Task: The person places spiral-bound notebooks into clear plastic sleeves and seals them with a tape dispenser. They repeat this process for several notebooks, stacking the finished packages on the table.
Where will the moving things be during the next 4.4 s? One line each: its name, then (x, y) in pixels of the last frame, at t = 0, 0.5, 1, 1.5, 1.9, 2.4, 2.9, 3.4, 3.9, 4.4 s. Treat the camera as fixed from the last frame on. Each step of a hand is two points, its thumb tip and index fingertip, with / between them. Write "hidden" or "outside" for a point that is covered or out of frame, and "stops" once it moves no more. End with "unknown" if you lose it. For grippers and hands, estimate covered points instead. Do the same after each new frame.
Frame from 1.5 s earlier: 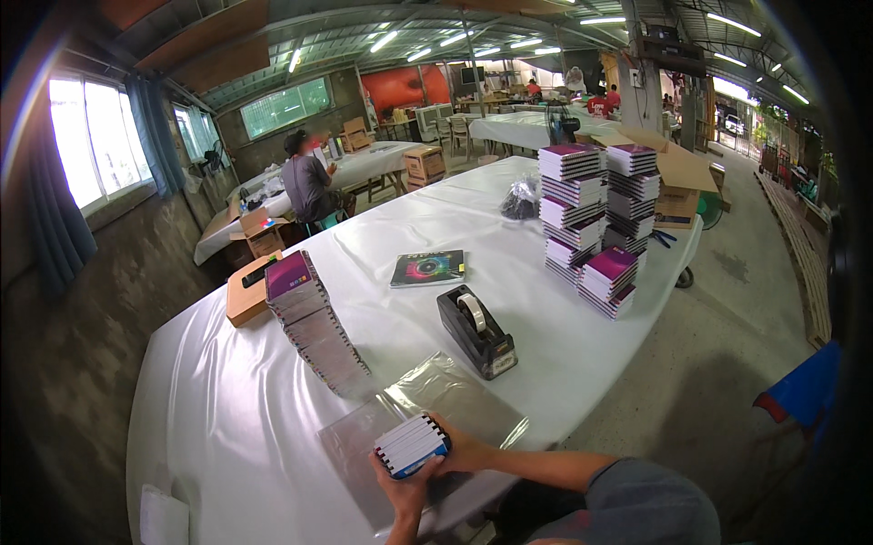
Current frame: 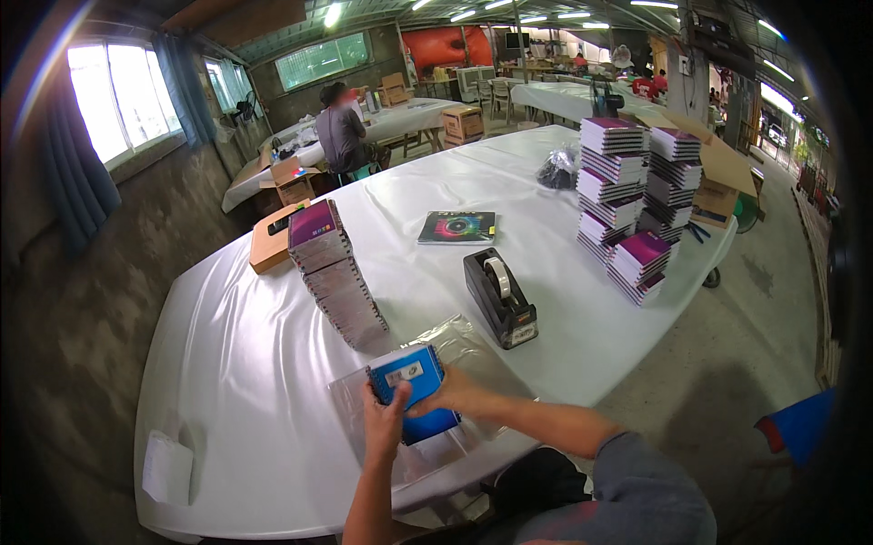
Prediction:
left hand: (410, 387)/(384, 377) (404, 443)/(368, 428) (407, 442)/(381, 423) (398, 444)/(373, 413) (372, 453)/(319, 422) (365, 444)/(325, 424) (362, 433)/(326, 419) (356, 431)/(350, 437) (400, 436)/(359, 400) (400, 441)/(360, 401)
right hand: (411, 413)/(411, 378) (412, 415)/(417, 406) (412, 415)/(420, 407) (411, 416)/(416, 410) (407, 419)/(411, 409) (412, 418)/(410, 405) (411, 416)/(416, 404) (412, 417)/(416, 406) (416, 414)/(416, 402) (419, 403)/(420, 396)

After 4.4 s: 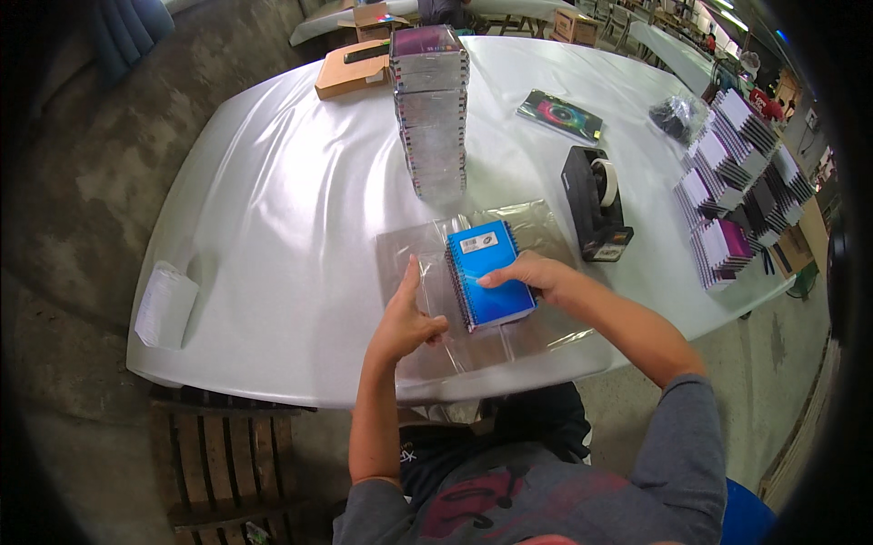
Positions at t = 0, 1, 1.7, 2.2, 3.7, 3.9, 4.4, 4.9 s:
clear plastic wrapping sheet: (491, 283) (514, 271) (518, 278) (520, 278) (524, 281) (524, 278) (521, 270) (510, 272)
left hand: (441, 319)/(409, 259) (513, 310)/(451, 225) (476, 306)/(470, 266) (472, 305)/(466, 265) (463, 312)/(499, 239) (464, 307)/(492, 244) (470, 305)/(480, 256) (477, 304)/(485, 254)
right hand: (481, 283)/(476, 273) (468, 267)/(509, 235) (476, 268)/(503, 237) (530, 313)/(554, 286) (505, 250)/(506, 252) (503, 249)/(504, 251) (540, 258)/(551, 226) (501, 320)/(490, 298)

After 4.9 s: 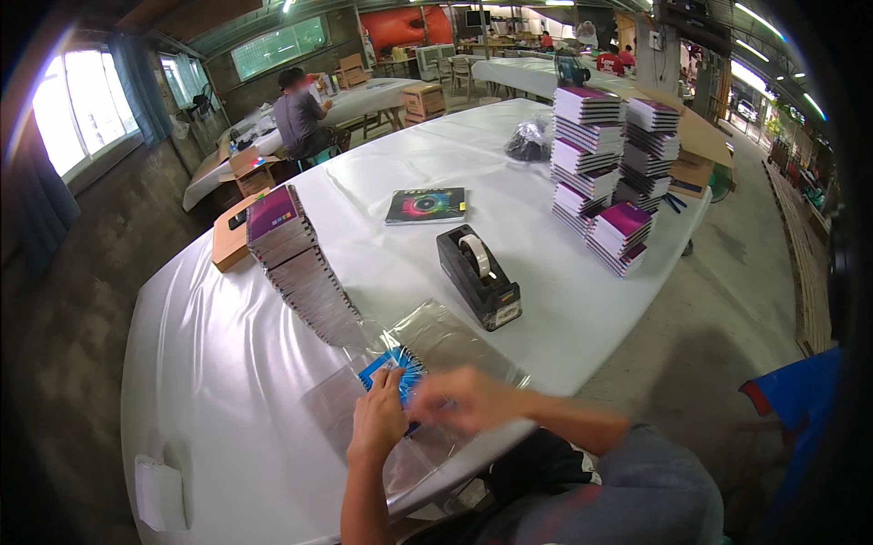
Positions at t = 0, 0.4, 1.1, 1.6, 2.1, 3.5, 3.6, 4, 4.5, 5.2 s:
left hand: (412, 413)/(399, 370) (418, 412)/(405, 367) (418, 417)/(388, 378) (433, 420)/(391, 373) (441, 416)/(401, 369) (411, 406)/(384, 372) (411, 406)/(385, 374) (414, 406)/(386, 372) (417, 411)/(384, 372) (419, 402)/(359, 372)
right hand: (428, 423)/(411, 410) (369, 332)/(357, 301) (426, 391)/(394, 385) (425, 396)/(415, 393) (421, 403)/(411, 400) (507, 277)/(521, 266) (499, 279)/(506, 290) (510, 276)/(509, 277) (468, 350)/(459, 335) (424, 379)/(417, 324)

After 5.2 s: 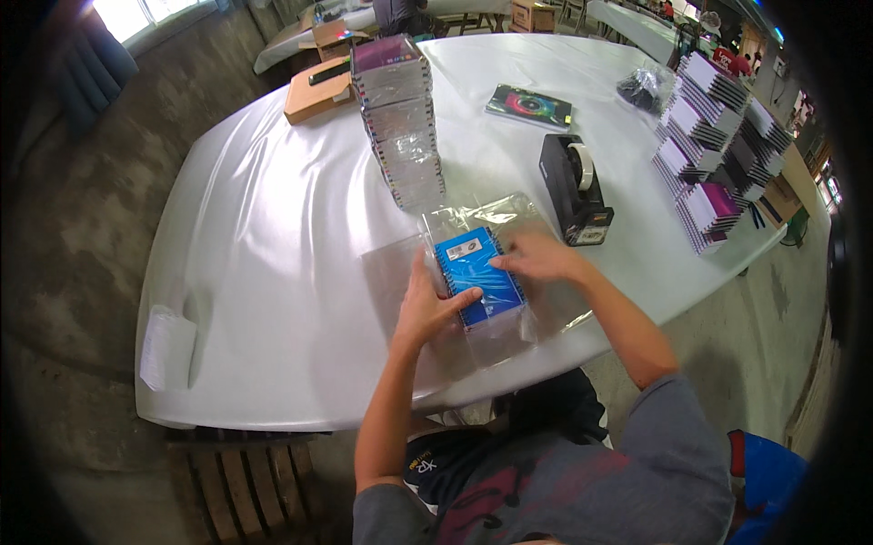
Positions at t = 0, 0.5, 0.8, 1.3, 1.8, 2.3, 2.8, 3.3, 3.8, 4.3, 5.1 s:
stack of spiral notebooks with blue cover: (477, 277) (475, 287) (471, 287) (474, 290) (472, 293) (472, 293) (478, 293) (476, 290) (480, 290) (477, 298) (475, 289)
clear plastic wrapping sheet: (480, 279) (475, 287) (471, 287) (478, 292) (472, 295) (474, 295) (480, 296) (478, 294) (481, 293) (477, 301) (476, 289)
left hand: (482, 296)/(423, 248) (520, 323)/(421, 274) (498, 318)/(421, 278) (473, 328)/(478, 295) (436, 276)/(434, 253) (442, 271)/(428, 225) (452, 346)/(472, 287) (444, 344)/(471, 286) (441, 353)/(483, 293) (436, 363)/(483, 302) (481, 277)/(473, 265)
right hand: (491, 273)/(497, 215) (486, 324)/(491, 239) (485, 329)/(492, 250) (511, 311)/(515, 251) (496, 312)/(475, 293) (489, 308)/(477, 297) (598, 198)/(605, 191) (600, 195)/(594, 194) (571, 239)/(562, 228) (464, 290)/(422, 219) (512, 294)/(499, 278)

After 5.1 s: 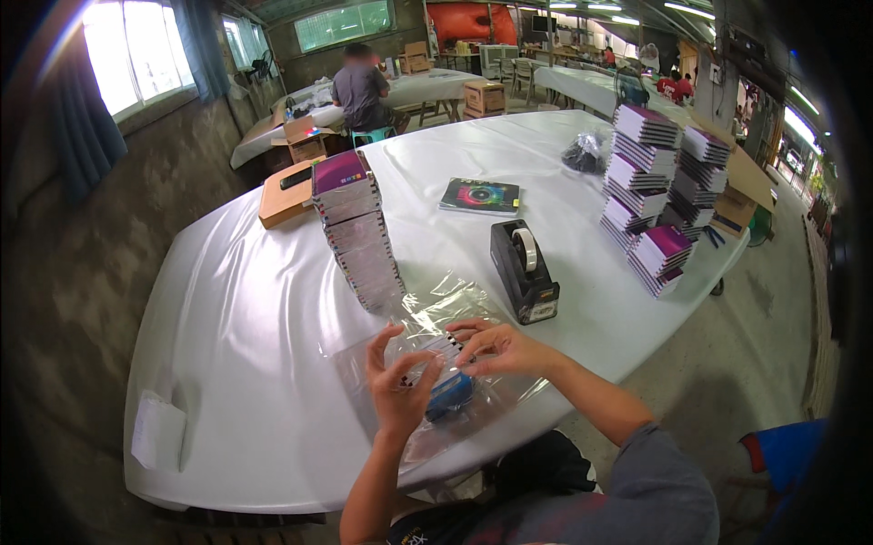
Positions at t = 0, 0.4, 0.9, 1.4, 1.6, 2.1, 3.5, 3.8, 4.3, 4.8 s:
left hand: (441, 365)/(432, 356) (454, 386)/(442, 367) (447, 379)/(430, 366) (416, 348)/(408, 334) (405, 327)/(412, 322) (420, 357)/(413, 354) (433, 398)/(446, 372) (434, 398)/(447, 370) (432, 395)/(444, 373) (439, 393)/(421, 363)
right hand: (470, 377)/(458, 364) (462, 384)/(454, 368) (453, 368)/(447, 356) (433, 354)/(422, 334) (432, 353)/(423, 346) (436, 351)/(428, 346) (542, 270)/(540, 284) (552, 270)/(544, 278) (563, 311)/(565, 311) (485, 356)/(481, 376)

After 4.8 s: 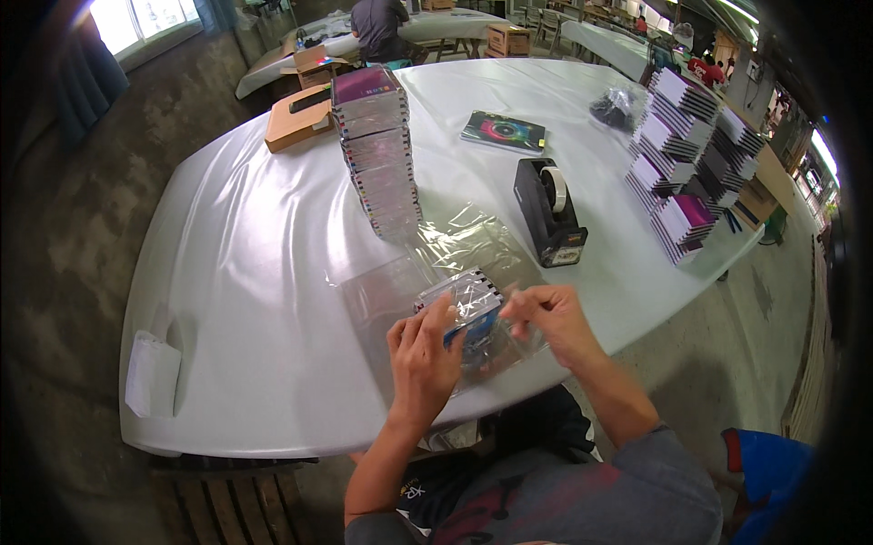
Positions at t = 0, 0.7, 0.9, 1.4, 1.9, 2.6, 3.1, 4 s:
stack of spiral notebooks with blue cover: (461, 313) (466, 310) (465, 311) (463, 316) (460, 321) (464, 337) stops
clear plastic wrapping sheet: (461, 313) (466, 313) (465, 314) (463, 319) (460, 321) (464, 337) stops
left hand: (459, 332)/(445, 296) (458, 349)/(456, 301) (462, 359)/(461, 301) (483, 323)/(469, 258) (449, 368)/(406, 302) (430, 387)/(379, 347) (458, 399)/(433, 347) (458, 389)/(473, 338)
right hand: (514, 295)/(506, 317) (469, 320)/(465, 341) (469, 323)/(474, 345) (449, 378)/(470, 376) (481, 342)/(476, 268) (535, 323)/(527, 275) (505, 360)/(487, 330) (445, 295)/(435, 287)

